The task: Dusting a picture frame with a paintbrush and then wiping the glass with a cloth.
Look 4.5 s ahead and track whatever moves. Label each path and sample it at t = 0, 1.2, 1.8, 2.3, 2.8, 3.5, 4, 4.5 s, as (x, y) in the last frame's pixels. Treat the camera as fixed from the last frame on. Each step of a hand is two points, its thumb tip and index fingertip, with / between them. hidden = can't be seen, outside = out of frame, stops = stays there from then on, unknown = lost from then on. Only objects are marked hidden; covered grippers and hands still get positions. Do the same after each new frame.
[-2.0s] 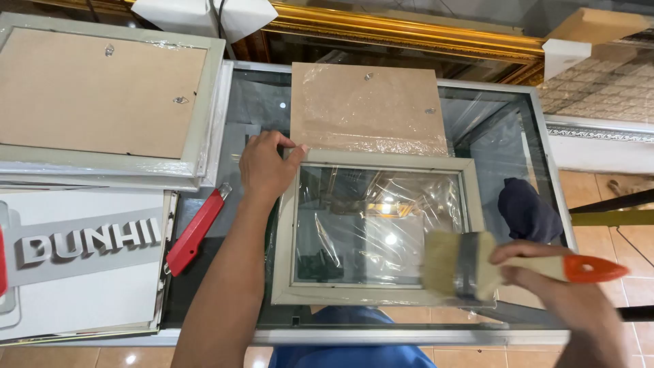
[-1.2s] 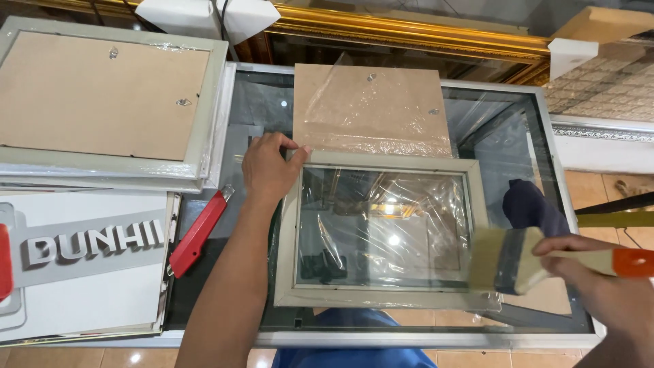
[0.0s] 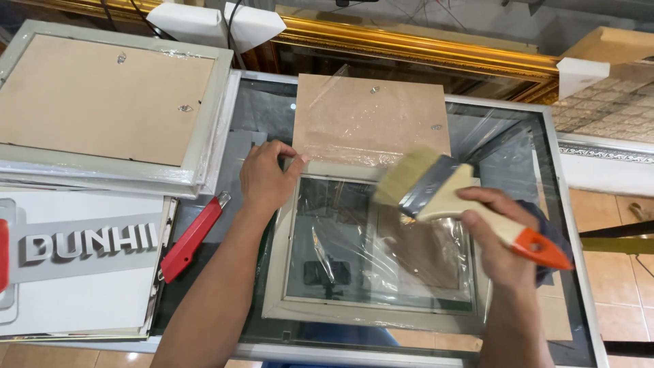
wide paintbrush with orange-tipped handle: (458, 200) (366, 221) (426, 171) (398, 213) (406, 235) (438, 220) (485, 203) (500, 296)
right hand: (460, 214)/(458, 197) (400, 223)/(389, 216) (436, 218)/(438, 201) (435, 274)/(428, 246) (458, 300)/(445, 276) (425, 258)/(435, 234) (487, 248)/(495, 222) (575, 289)/(538, 288)

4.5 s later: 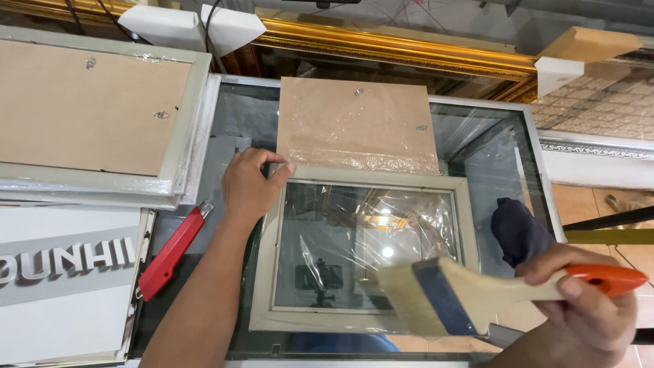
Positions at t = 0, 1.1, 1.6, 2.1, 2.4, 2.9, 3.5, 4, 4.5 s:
wide paintbrush with orange-tipped handle: (496, 292) (532, 243) (421, 217) (355, 217) (470, 206) (362, 209) (456, 211) (473, 230) (352, 258)
right hand: (570, 282)/(533, 283) (608, 234)/(593, 231) (481, 215)/(473, 206) (404, 223)/(392, 214) (540, 190)/(538, 187) (407, 222)/(400, 200) (521, 196)/(507, 192) (536, 216)/(531, 215) (397, 252)/(387, 242)

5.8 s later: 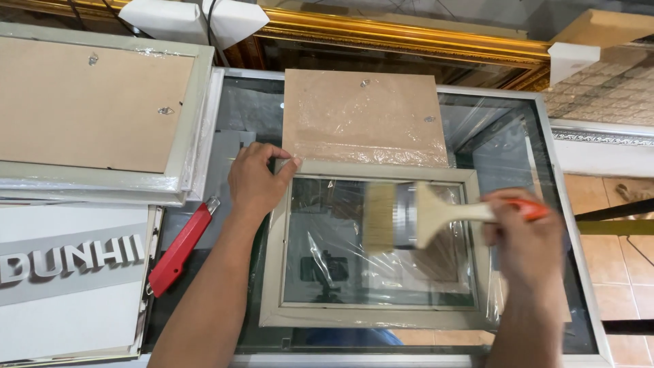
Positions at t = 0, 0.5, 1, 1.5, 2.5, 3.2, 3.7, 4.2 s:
wide paintbrush with orange-tipped handle: (439, 214) (522, 217) (382, 220) (470, 191) (398, 245) (367, 158) (363, 135) (438, 175)
left hand: (294, 163)/(284, 164) (294, 162)/(284, 164) (298, 163)/(287, 165) (285, 171)/(283, 151) (368, 262)/(380, 240) (344, 194)/(350, 166) (348, 153)/(349, 128) (417, 202)/(426, 184)
right hand: (497, 203)/(487, 198) (599, 216)/(595, 210) (428, 215)/(420, 205) (532, 176)/(524, 174) (458, 285)/(456, 233) (430, 212)/(431, 176) (442, 205)/(439, 172) (482, 169)/(457, 162)

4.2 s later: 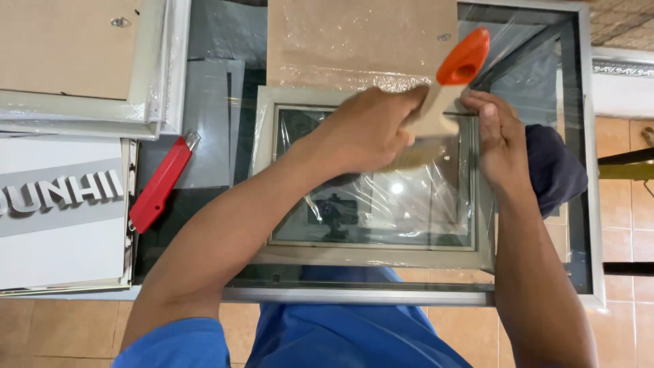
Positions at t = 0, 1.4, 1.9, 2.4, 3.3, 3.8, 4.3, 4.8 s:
wide paintbrush with orange-tipped handle: (433, 110) (231, 98) (439, 132) (196, 169) (324, 230) (313, 164) (326, 124) (336, 232)
left hand: (407, 142)/(420, 121) (243, 115)/(259, 79) (453, 143)/(464, 113) (220, 169)/(218, 131) (317, 236)/(328, 212) (259, 224)/(253, 192) (272, 217)/(261, 188) (269, 218)/(261, 188)
right hand: (490, 106)/(463, 100) (513, 93)/(478, 82) (518, 90)/(478, 80) (506, 98)/(477, 85) (344, 260)/(322, 211) (319, 169)/(290, 141) (322, 142)/(314, 121) (339, 254)/(323, 242)

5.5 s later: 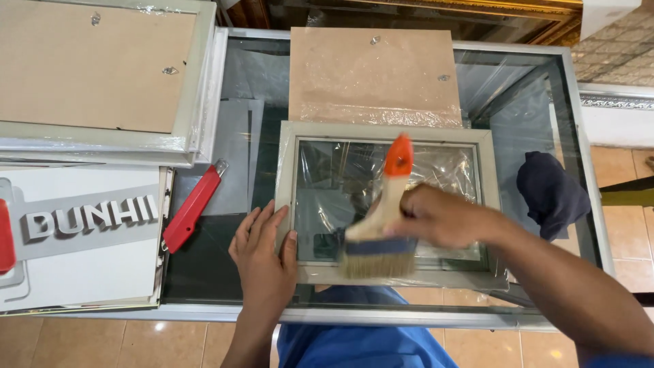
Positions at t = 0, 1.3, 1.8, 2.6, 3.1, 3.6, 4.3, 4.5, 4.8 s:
wide paintbrush with orange-tipped handle: (386, 215) (422, 221) (449, 254) (454, 212) (477, 243) (497, 170) (545, 249) (426, 233) (383, 218)
left hand: (293, 237)/(286, 210) (292, 236)/(286, 209) (292, 236)/(286, 210) (292, 237)/(286, 210) (292, 238)/(287, 211) (290, 238)/(285, 211) (282, 238)/(272, 209) (285, 237)/(276, 208) (288, 235)/(278, 210)
right hand: (390, 232)/(377, 227) (427, 241)/(434, 249) (455, 280)/(440, 263) (467, 228)/(457, 230) (482, 257)/(466, 246) (499, 181)/(489, 161) (572, 257)/(558, 241) (436, 245)/(427, 231) (387, 234)/(379, 218)

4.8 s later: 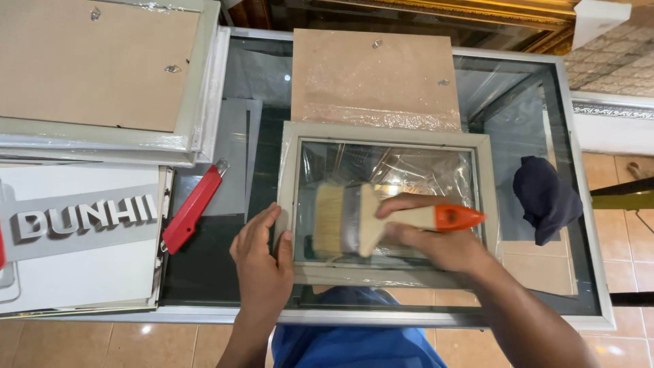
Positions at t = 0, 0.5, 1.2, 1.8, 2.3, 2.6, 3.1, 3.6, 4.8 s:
wide paintbrush with orange-tipped handle: (386, 220) (502, 206) (560, 193) (364, 168) (520, 181) (366, 175) (556, 192) (363, 170) (561, 236)
right hand: (390, 236)/(382, 220) (510, 216)/(499, 199) (569, 202)/(557, 186) (362, 180)/(352, 166) (536, 189)/(525, 172) (366, 187)/(355, 172) (574, 196)/(561, 181) (364, 182)/(352, 167) (576, 248)/(565, 230)

